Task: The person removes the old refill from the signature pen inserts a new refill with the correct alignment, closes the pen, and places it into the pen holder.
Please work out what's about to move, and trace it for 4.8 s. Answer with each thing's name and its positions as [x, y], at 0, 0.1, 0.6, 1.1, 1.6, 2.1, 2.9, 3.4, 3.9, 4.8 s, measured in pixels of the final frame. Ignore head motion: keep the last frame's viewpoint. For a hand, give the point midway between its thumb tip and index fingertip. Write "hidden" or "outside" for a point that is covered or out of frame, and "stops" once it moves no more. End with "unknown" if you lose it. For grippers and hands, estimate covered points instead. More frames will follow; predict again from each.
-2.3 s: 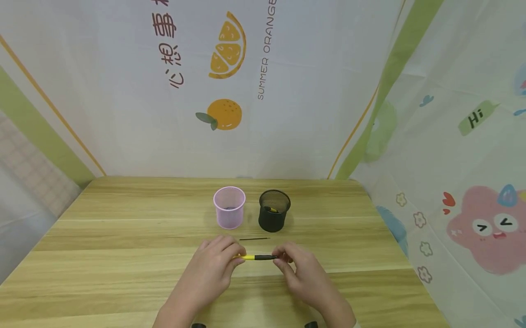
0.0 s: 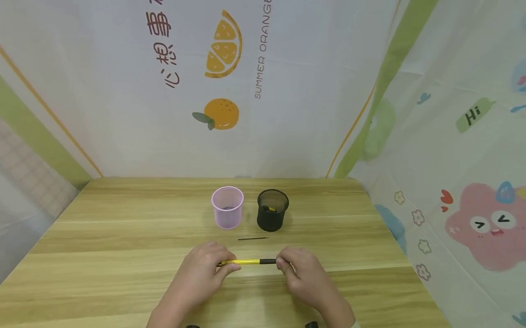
yellow and black pen: [253, 261] [253, 262] [254, 258] [258, 255] [281, 203] [283, 196] hidden hidden hidden hidden
left hand: [234, 266] [235, 267] [236, 266] [236, 264] [225, 267] [227, 269] [229, 266] [229, 265] [226, 263] [246, 271]
right hand: [274, 266] [275, 267] [274, 261] [275, 252] [295, 204] [286, 194] [257, 209] [255, 208] [253, 202] [268, 273]

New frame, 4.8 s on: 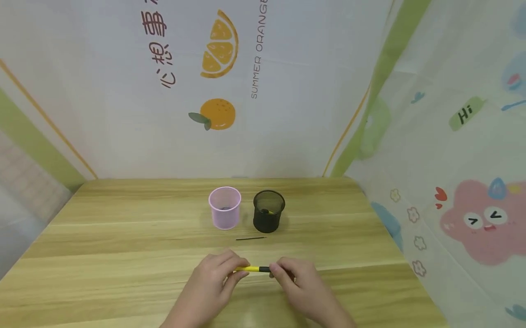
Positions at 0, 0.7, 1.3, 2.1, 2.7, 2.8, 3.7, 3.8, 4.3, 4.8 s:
yellow pen barrel: [248, 269] [247, 273] [246, 244] [248, 233] [249, 234] [248, 234] [248, 235] [248, 235] [247, 239] [250, 242]
black pen grip section: [265, 270] [264, 274] [261, 244] [262, 235] [263, 237] [262, 237] [262, 237] [262, 237] [263, 238] [264, 243]
left hand: [244, 271] [241, 276] [238, 248] [240, 234] [242, 235] [241, 235] [241, 237] [240, 238] [239, 241] [242, 244]
right hand: [267, 272] [268, 279] [261, 250] [262, 240] [262, 242] stops

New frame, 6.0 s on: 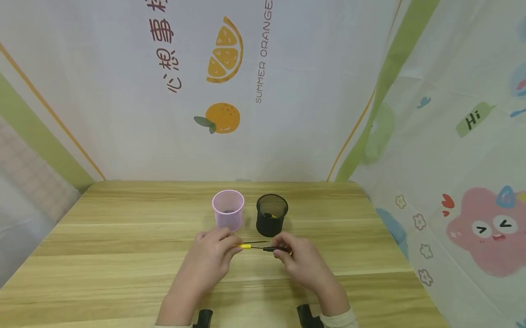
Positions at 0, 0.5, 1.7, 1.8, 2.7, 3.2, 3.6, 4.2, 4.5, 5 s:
yellow pen barrel: [245, 246] [235, 249] [229, 243] [229, 243] [214, 255] [215, 268] [191, 270] stops
left hand: [238, 248] [230, 251] [226, 248] [225, 249] [213, 259] [212, 272] [219, 263] [248, 253] [248, 254] [242, 254]

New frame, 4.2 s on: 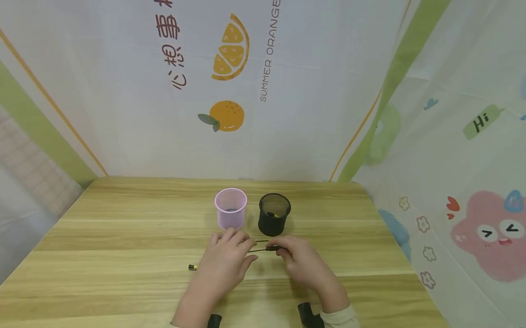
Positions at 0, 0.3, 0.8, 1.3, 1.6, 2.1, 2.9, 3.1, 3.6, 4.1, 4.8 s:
black pen grip section: [275, 248] [274, 249] [278, 247] [288, 247] [288, 248] [290, 248] [287, 250] stops
left hand: [251, 252] [251, 253] [245, 252] [244, 253] [246, 254] [248, 245] [247, 230] [245, 220] [239, 203] [235, 209] [239, 206]
right hand: [269, 250] [267, 250] [272, 248] [282, 248] [282, 250] [283, 250] [281, 251] stops

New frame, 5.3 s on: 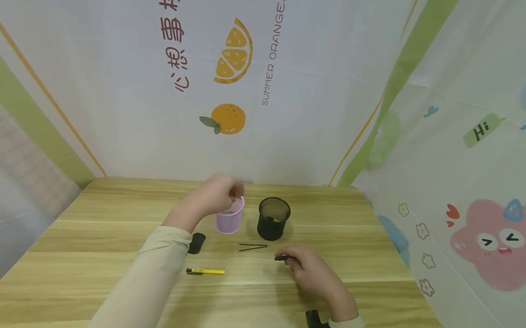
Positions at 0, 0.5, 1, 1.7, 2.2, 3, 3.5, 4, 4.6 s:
black pen grip section: [283, 258] [280, 258] [276, 259] [269, 256] [273, 254] [273, 256] [270, 255] [271, 254] [268, 259]
thin black pen refill: [238, 199] [255, 220] [227, 255] [251, 256] [254, 255] [253, 256] [252, 255] [252, 255] [253, 261]
left hand: [232, 199] [243, 208] [237, 223] [254, 260] [257, 260] [257, 260] [255, 259] [256, 259] [254, 242]
right hand: [278, 260] [275, 259] [270, 262] [264, 258] [269, 256] [269, 256] [266, 256] [267, 255] [265, 261]

